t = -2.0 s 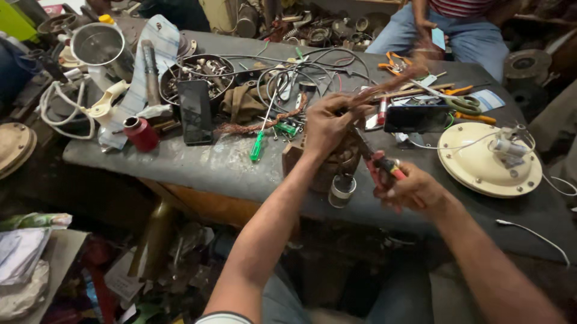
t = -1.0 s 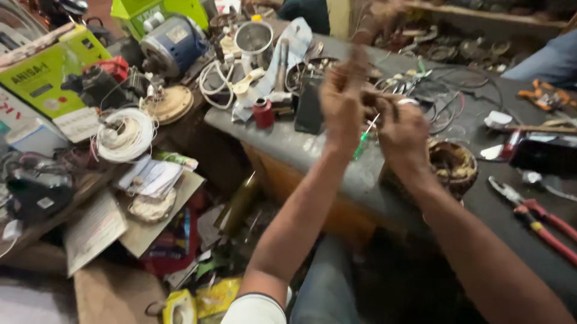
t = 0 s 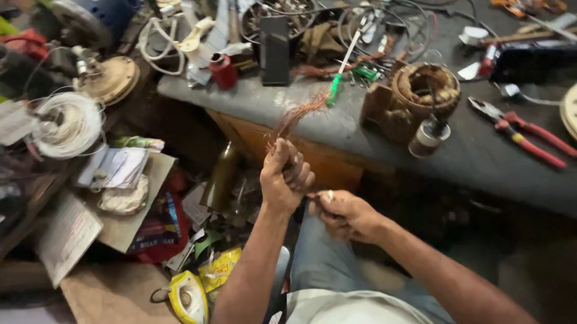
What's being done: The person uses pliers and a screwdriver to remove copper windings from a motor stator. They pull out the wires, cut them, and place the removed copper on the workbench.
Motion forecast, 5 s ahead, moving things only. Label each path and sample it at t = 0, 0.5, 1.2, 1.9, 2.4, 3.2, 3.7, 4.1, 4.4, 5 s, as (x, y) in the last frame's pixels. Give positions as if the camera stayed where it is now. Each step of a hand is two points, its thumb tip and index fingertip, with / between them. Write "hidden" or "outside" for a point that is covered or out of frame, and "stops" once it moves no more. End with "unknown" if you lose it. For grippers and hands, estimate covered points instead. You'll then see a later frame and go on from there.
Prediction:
twisted copper wire bundle: (284, 140) (279, 135) (319, 153) (345, 67) (351, 49) stops
long green-handled screwdriver: (340, 74) (340, 74) (340, 74) (340, 74) (344, 63) (305, 101) (310, 104) stops
left hand: (274, 141)/(287, 161) (271, 146)/(288, 164) (313, 167)/(306, 184) (320, 113)/(321, 82) (352, 73)/(338, 51) (303, 105)/(302, 97) (338, 111)/(333, 98) (430, 94)/(408, 71) (430, 102)/(418, 94) (434, 143)/(431, 105)
right hand: (317, 203)/(310, 197) (326, 198)/(326, 203) (343, 195)/(325, 188) (445, 169)/(440, 167) (485, 166)/(486, 175) (478, 165)/(483, 175) (478, 161)/(483, 168) (480, 157)/(485, 163) (478, 162)/(485, 167) (477, 158)/(484, 160)

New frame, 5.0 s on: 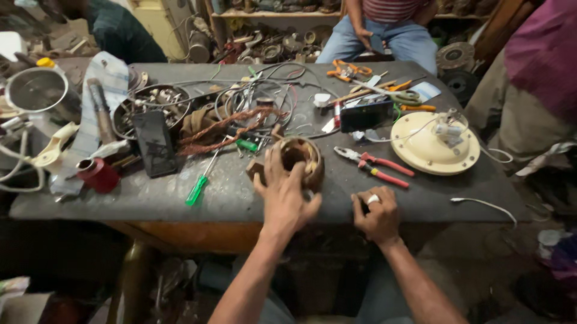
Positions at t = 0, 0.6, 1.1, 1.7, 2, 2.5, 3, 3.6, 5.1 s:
rusty motor stator: (294, 167) (323, 190) (344, 191) (308, 170) (313, 168) (312, 177) (312, 177) (312, 177) (316, 166)
long green-handled screwdriver: (204, 177) (204, 177) (204, 177) (204, 177) (204, 177) (204, 177) (204, 177) (238, 223) (364, 203)
left hand: (318, 199)/(304, 167) (312, 228)/(320, 204) (324, 223)/(335, 208) (275, 179)/(298, 162) (290, 181)/(297, 151) (280, 181)/(278, 160) (235, 157)/(237, 142) (243, 245)/(235, 230) (331, 184)/(309, 125)
right hand: (355, 198)/(360, 198) (373, 182)/(364, 158) (380, 181)/(367, 169) (390, 204)/(425, 169) (385, 204)/(390, 195) (391, 214)/(393, 216) (392, 219)/(393, 220) (362, 245)/(363, 242) (379, 231)/(376, 208)

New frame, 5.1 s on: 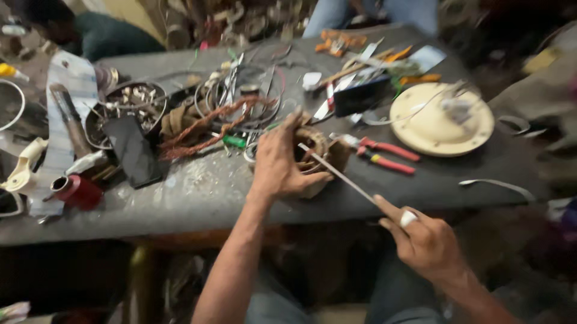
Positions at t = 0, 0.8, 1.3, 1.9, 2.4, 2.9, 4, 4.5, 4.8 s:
rusty motor stator: (308, 157) (312, 176) (312, 172) (310, 165) (328, 172) (326, 173) (314, 176) (336, 161) (347, 182)
long green-handled screwdriver: (365, 194) (357, 142) (326, 139) stops
white cylindrical capacitor: (252, 151) (252, 151) (264, 182) (255, 163) (271, 173) (276, 166) hidden (344, 203) (365, 216)
left hand: (326, 176)/(294, 113) (330, 202)/(313, 184) (339, 203)/(330, 188) (335, 188)/(316, 172) (335, 196)/(326, 193) (224, 201)/(221, 209) (319, 182)/(299, 165) (342, 137)/(327, 125) (340, 146)/(334, 148)
right hand: (384, 223)/(378, 198) (375, 144)/(370, 133) (459, 150)/(411, 108) (341, 160)/(333, 144) (354, 175)/(346, 160) (357, 178)/(352, 163) (363, 162)/(364, 140) (354, 209)/(371, 176) (365, 204)/(379, 179)

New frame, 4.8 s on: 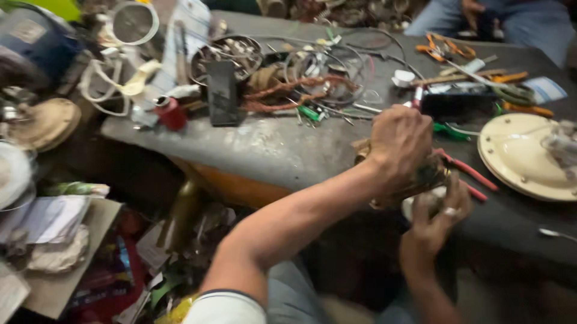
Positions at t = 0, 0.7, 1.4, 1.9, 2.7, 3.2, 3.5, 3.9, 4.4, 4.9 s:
rusty motor stator: (406, 171) (369, 141) (369, 141) (369, 141) (383, 146) (390, 146) (385, 144) (388, 141) (389, 141) (392, 148)
twisted copper wire bundle: (288, 105) (288, 105) (309, 126) (305, 122) stops
short green-handled screwdriver: (310, 113) (310, 113) (318, 87) (378, 221) (409, 206) (411, 201) (410, 202) (412, 208) (392, 213) (389, 219)
white cylindrical capacitor: (424, 205) (432, 125) stops
left hand: (411, 132)/(404, 133) (283, 113)/(293, 106) (310, 93)/(310, 83) (369, 259)/(380, 251) (404, 106)/(408, 99) (422, 106)/(429, 99) (407, 104)/(414, 101) (409, 102)/(417, 101) (410, 103)/(415, 103) (414, 106)/(415, 106)
right hand: (420, 197)/(444, 177) (429, 169)/(443, 151) (428, 181)/(438, 172) (384, 244)/(378, 218) (415, 218)/(416, 200) (414, 218)/(416, 198) (412, 219)/(414, 200) (417, 219)/(414, 203) (393, 226)/(394, 206) (388, 230)/(386, 216)

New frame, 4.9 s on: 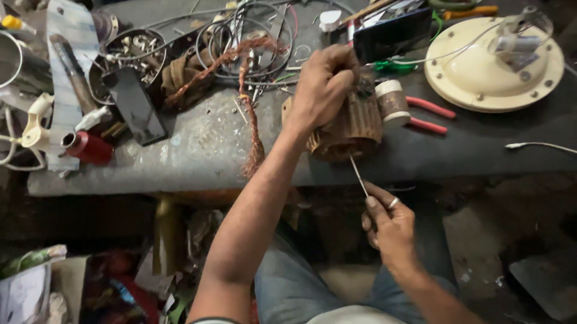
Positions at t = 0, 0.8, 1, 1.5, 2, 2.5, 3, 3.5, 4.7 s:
rusty motor stator: (341, 121) (333, 121) (339, 115) (330, 111) (334, 110) (330, 106) (330, 110) (326, 109) (327, 114)
short green-handled screwdriver: (365, 192) (354, 183) (359, 182) (369, 183) (364, 174) (357, 172) (350, 176) (350, 171) (183, 152)
left hand: (347, 69)/(349, 67) (338, 65)/(341, 66) (329, 88)/(323, 73) (341, 161)/(337, 148) (333, 160)/(343, 147) (334, 161)/(339, 149) stops
right hand: (368, 202)/(363, 188) (359, 198)/(356, 179) (364, 193)/(361, 173) (376, 193)/(372, 174) (377, 189)/(373, 172) (371, 187)/(366, 173) (363, 191)/(358, 177) (365, 184)/(361, 170) (393, 153)/(391, 143)

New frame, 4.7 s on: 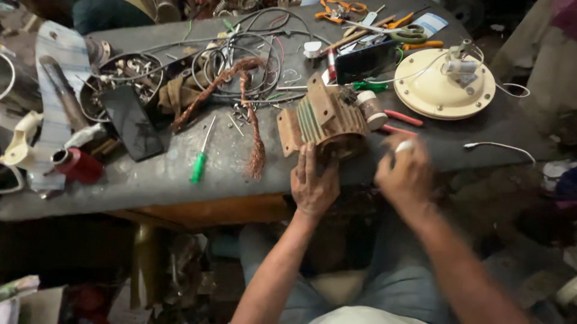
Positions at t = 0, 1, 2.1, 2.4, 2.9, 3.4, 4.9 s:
red-handled pliers: (397, 122) (371, 192) (362, 190) (350, 192) (345, 182) (355, 182) (333, 168)
rusty motor stator: (325, 121) (330, 119) (335, 123) (338, 129) (331, 129) (327, 127) (322, 133)
white cylindrical capacitor: (371, 110) (371, 110) (371, 110) (371, 110) (362, 102) (355, 95) (352, 110)
left hand: (333, 164)/(336, 152) (336, 162)/(339, 155) (332, 155)/(328, 148) (355, 90)/(345, 80) (332, 104)/(322, 102) (311, 105)/(303, 106) (327, 95)/(316, 94)
right hand: (385, 153)/(383, 144) (391, 222)/(381, 215) (366, 195)/(346, 197) (346, 211)/(342, 207) (347, 201)/(358, 185) (365, 187)/(354, 188) (342, 192)/(340, 175)

